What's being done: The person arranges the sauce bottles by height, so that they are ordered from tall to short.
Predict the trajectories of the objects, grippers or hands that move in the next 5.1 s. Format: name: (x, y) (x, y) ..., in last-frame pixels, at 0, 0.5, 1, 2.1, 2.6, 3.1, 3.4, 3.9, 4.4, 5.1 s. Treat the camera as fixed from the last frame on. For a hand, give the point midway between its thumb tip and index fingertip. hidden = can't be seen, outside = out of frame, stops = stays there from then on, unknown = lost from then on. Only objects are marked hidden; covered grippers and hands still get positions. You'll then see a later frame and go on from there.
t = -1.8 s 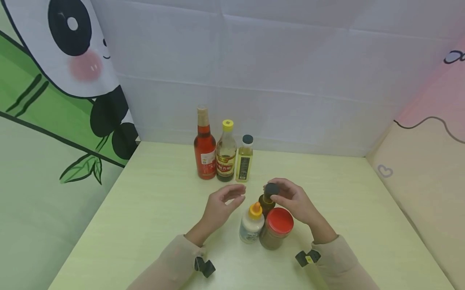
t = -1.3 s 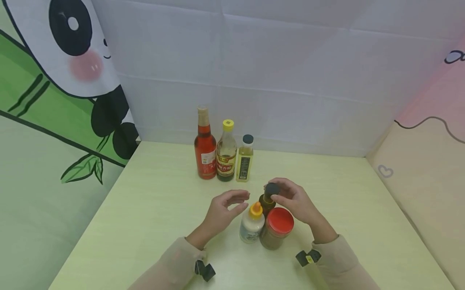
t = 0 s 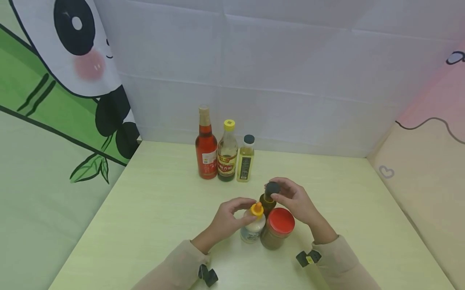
small amber oil bottle with black cap: (267, 203) (267, 203) (268, 203) (267, 197) (268, 191) (267, 184) (267, 181) (264, 175) (262, 169) (260, 165)
right hand: (264, 189) (263, 189) (263, 189) (263, 181) (265, 172) (265, 163) (265, 159) (262, 154) (259, 148) (257, 145)

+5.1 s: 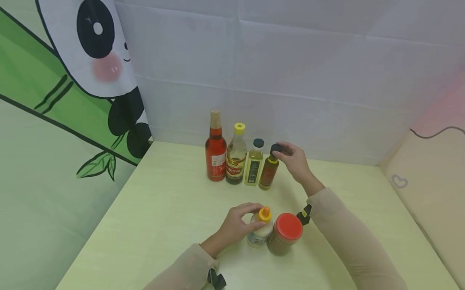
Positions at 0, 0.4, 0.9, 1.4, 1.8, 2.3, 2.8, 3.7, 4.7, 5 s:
right hand: (268, 148) (267, 148) (266, 148) (266, 148) (269, 149) (275, 152) (283, 159) (284, 174) (283, 196) (282, 204)

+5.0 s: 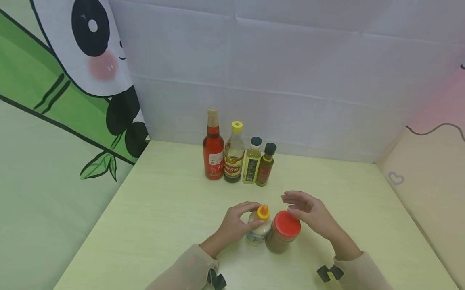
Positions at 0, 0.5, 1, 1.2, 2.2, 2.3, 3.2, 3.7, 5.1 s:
white squeeze bottle with orange nozzle: (258, 226) (258, 226) (258, 226) (258, 226) (258, 226) (258, 226) (258, 225) (258, 216) (272, 194)
left hand: (258, 213) (257, 213) (258, 212) (258, 212) (257, 211) (257, 211) (256, 208) (258, 199) (269, 177)
right hand: (279, 202) (279, 210) (278, 217) (277, 219) stops

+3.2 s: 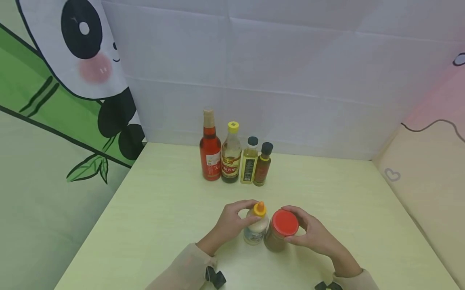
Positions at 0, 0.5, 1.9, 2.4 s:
white squeeze bottle with orange nozzle: (256, 225) (256, 216) (269, 194) (275, 187)
left hand: (254, 208) (256, 199) (267, 176) (274, 171)

